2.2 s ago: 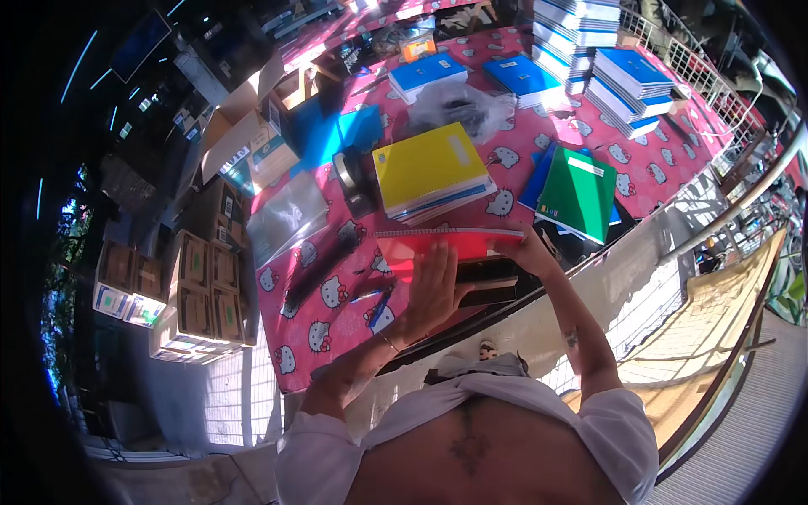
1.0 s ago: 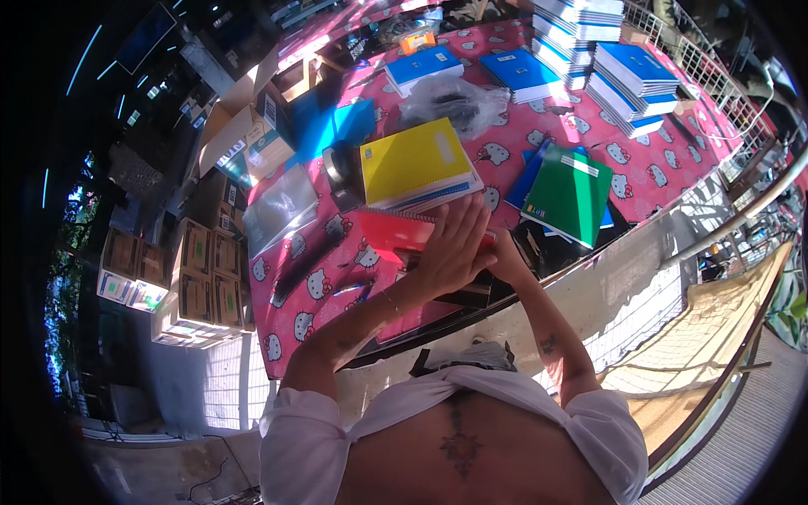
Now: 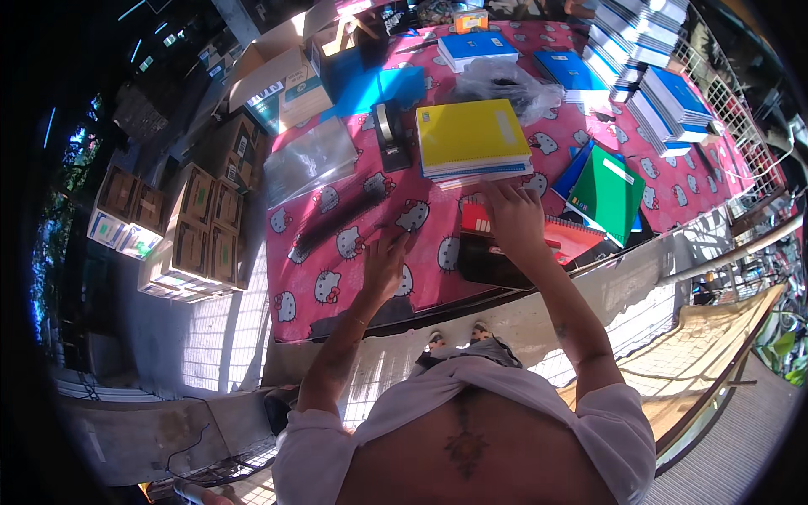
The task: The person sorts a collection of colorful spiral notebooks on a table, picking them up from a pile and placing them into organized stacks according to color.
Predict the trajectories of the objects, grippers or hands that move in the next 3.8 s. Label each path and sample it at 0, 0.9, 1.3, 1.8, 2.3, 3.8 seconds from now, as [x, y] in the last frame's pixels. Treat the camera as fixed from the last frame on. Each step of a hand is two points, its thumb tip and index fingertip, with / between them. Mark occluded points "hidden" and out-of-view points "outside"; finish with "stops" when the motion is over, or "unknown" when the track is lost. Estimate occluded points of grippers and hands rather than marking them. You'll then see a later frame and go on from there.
bright red spiral notebook: [537, 236] [546, 210] [612, 184] [591, 189] stops
yellow spiral notebook: [471, 134] [471, 134] [468, 133] [476, 123] [544, 205] [521, 218]
blue-handled pliers: [396, 236] [402, 259] [400, 269] stops
left hand: [406, 255]/[406, 236] [413, 262]/[414, 242] [465, 168]/[465, 154] [458, 131]/[457, 127] [546, 174]/[552, 164] [398, 206]/[395, 199]
right hand: [485, 205]/[485, 189] [582, 202]/[583, 186] [606, 149]/[603, 123] [586, 228]/[588, 216] [560, 236]/[562, 224] [459, 217]/[458, 210]

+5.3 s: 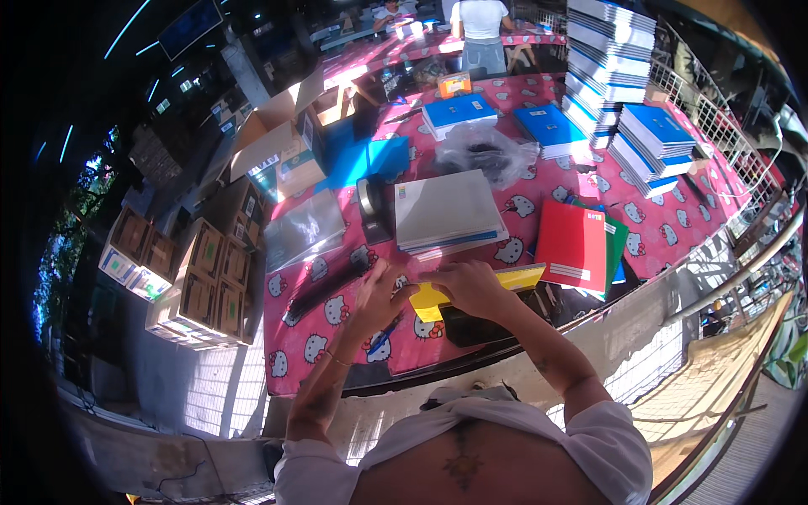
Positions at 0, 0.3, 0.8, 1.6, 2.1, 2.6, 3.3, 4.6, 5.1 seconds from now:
yellow spiral notebook: [477, 288] [477, 285] [474, 287] [471, 283] [477, 283] [473, 285] [477, 283] [481, 294] [503, 299]
black accordion wallet: [486, 321] [486, 321] [486, 321] [486, 321] [486, 321] [486, 321] [486, 321] [486, 321] [463, 332]
blue-handled pliers: [383, 336] [383, 336] [383, 336] [383, 336] [383, 336] [383, 336] [383, 336] [383, 336] [368, 324]
left hand: [412, 287]/[408, 274] [420, 287]/[408, 263] [427, 290]/[421, 270] [468, 299]/[449, 261] [479, 315]/[461, 276] [490, 308]/[475, 268] [509, 280]/[493, 234] [475, 308]/[460, 263] [381, 333]/[375, 316]
right hand: [436, 287]/[426, 278] [439, 282]/[435, 277] [468, 284]/[462, 272] [467, 279]/[459, 261] [492, 291]/[491, 246] [512, 288]/[508, 278] [510, 292]/[509, 276] [502, 315]/[505, 301] [449, 327]/[448, 303]

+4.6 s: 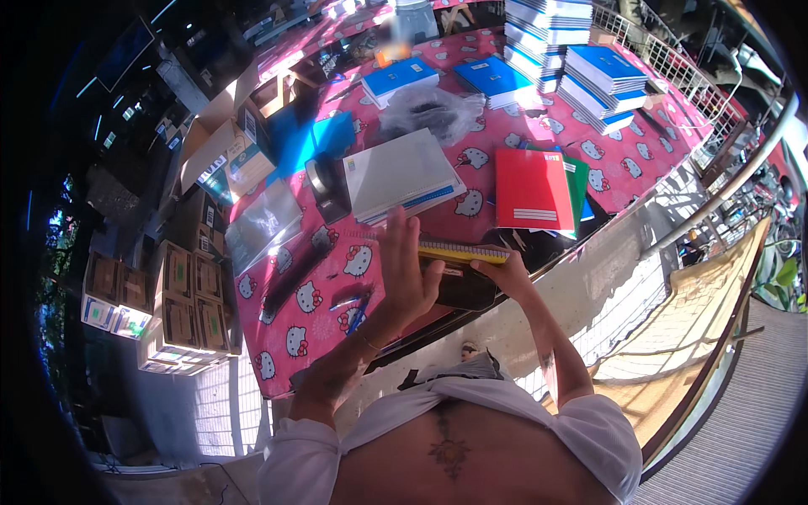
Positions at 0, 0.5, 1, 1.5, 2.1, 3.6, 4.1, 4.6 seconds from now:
yellow spiral notebook: [448, 252] [472, 253] [474, 257] [468, 244] [554, 196] stops
white spiral notebook: [399, 173] [399, 173] [399, 173] [399, 173] [396, 172] [447, 256] [427, 261] [429, 257]
black accordion wallet: [461, 288] [438, 292] [435, 289] [435, 289] [437, 278] [442, 290] [433, 293] [433, 293]
blue-handled pliers: [355, 307] [341, 305] [376, 279] [352, 271] [348, 294] stops
left hand: [441, 265]/[417, 222] [356, 311]/[347, 295] [367, 260]/[389, 262] [363, 277]/[367, 267] [400, 203]/[401, 191] [341, 264]/[336, 250] [314, 250]/[309, 239] [349, 265]/[349, 260]
right hand: [472, 268]/[473, 254] [421, 290]/[415, 267] [405, 237]/[410, 231] [463, 234]/[470, 220] [449, 280]/[442, 243] [470, 263]/[480, 244] [366, 274]/[357, 248] [366, 250]/[367, 244]

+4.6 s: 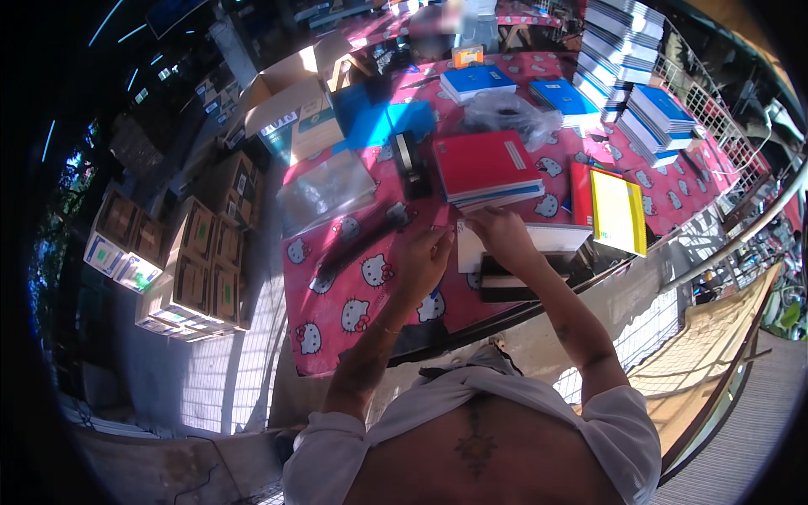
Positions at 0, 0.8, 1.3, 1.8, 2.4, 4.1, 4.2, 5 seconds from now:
white spiral notebook: [528, 241] [529, 239] [525, 239] [540, 235] [511, 234] [532, 237] [534, 232] [514, 224]
left hand: [451, 236]/[448, 232] [457, 235]/[452, 223] [460, 230]/[458, 217] [484, 243]/[466, 206] [492, 257]/[472, 216] [522, 241]/[509, 199] [524, 232]/[510, 189] [547, 242]/[537, 198]
right hand: [470, 225]/[471, 219] [472, 229]/[471, 221] [482, 234]/[472, 218] [491, 231]/[486, 220] [521, 232]/[513, 219] [546, 240]/[544, 228] [548, 240]/[546, 227] [541, 244]/[537, 227]

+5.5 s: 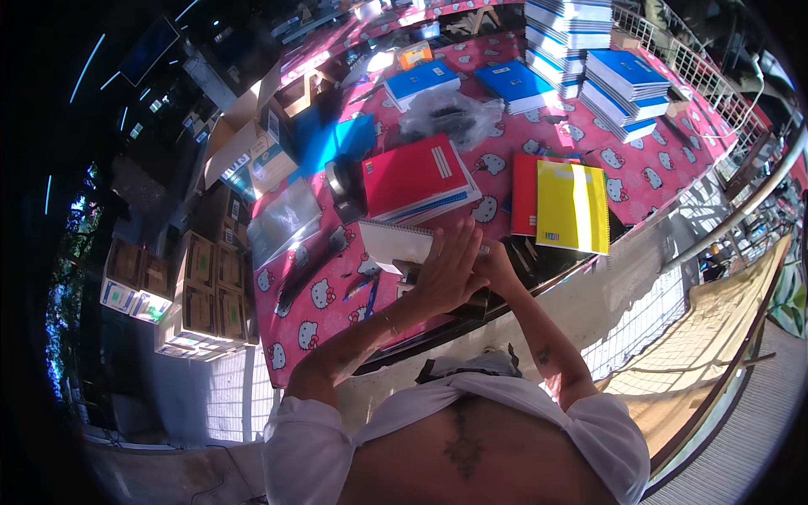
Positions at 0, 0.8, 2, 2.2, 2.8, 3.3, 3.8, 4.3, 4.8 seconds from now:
white spiral notebook: [414, 247] [471, 251] [482, 230] [585, 186] [565, 195] stops
crimson red spiral notebook: [415, 177] [415, 177] [415, 177] [415, 177] [409, 168] [470, 229] [477, 241] [461, 243] [438, 247]
black accordion wallet: [454, 293] [443, 288] [441, 282] stops
left hand: [489, 282]/[474, 230] [355, 288]/[350, 275] [369, 292]/[371, 277] [398, 226]/[398, 212] [406, 180]/[406, 175] [435, 210]/[441, 194] [437, 223]/[444, 211] [434, 229]/[439, 220] [376, 257]/[368, 239]
right hand: [461, 261]/[459, 242] [422, 290]/[412, 271] [499, 219]/[502, 206] [584, 145]/[581, 132] [464, 211]/[472, 174] [484, 261]/[487, 246] [490, 266]/[500, 248] [490, 265]/[505, 240] [470, 263]/[482, 245]

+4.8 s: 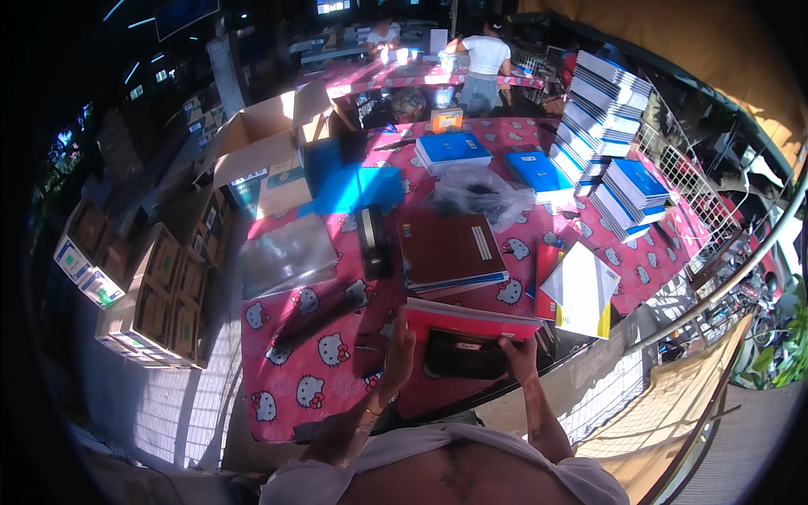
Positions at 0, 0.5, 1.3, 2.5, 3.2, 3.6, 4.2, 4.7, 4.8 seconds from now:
left hand: [410, 323]/[399, 301] [332, 311]/[326, 305] [397, 317]/[396, 308] [421, 308]/[419, 293] [426, 316]/[424, 303] [444, 330]/[424, 294] [451, 326]/[432, 286] [457, 356]/[452, 316] [466, 298]/[445, 256]
right hand: [499, 340]/[509, 324] [527, 319]/[542, 292] [429, 309]/[430, 299] [431, 311]/[427, 300] [456, 317]/[448, 309] [457, 311]/[452, 302] [483, 312]/[473, 298] stops

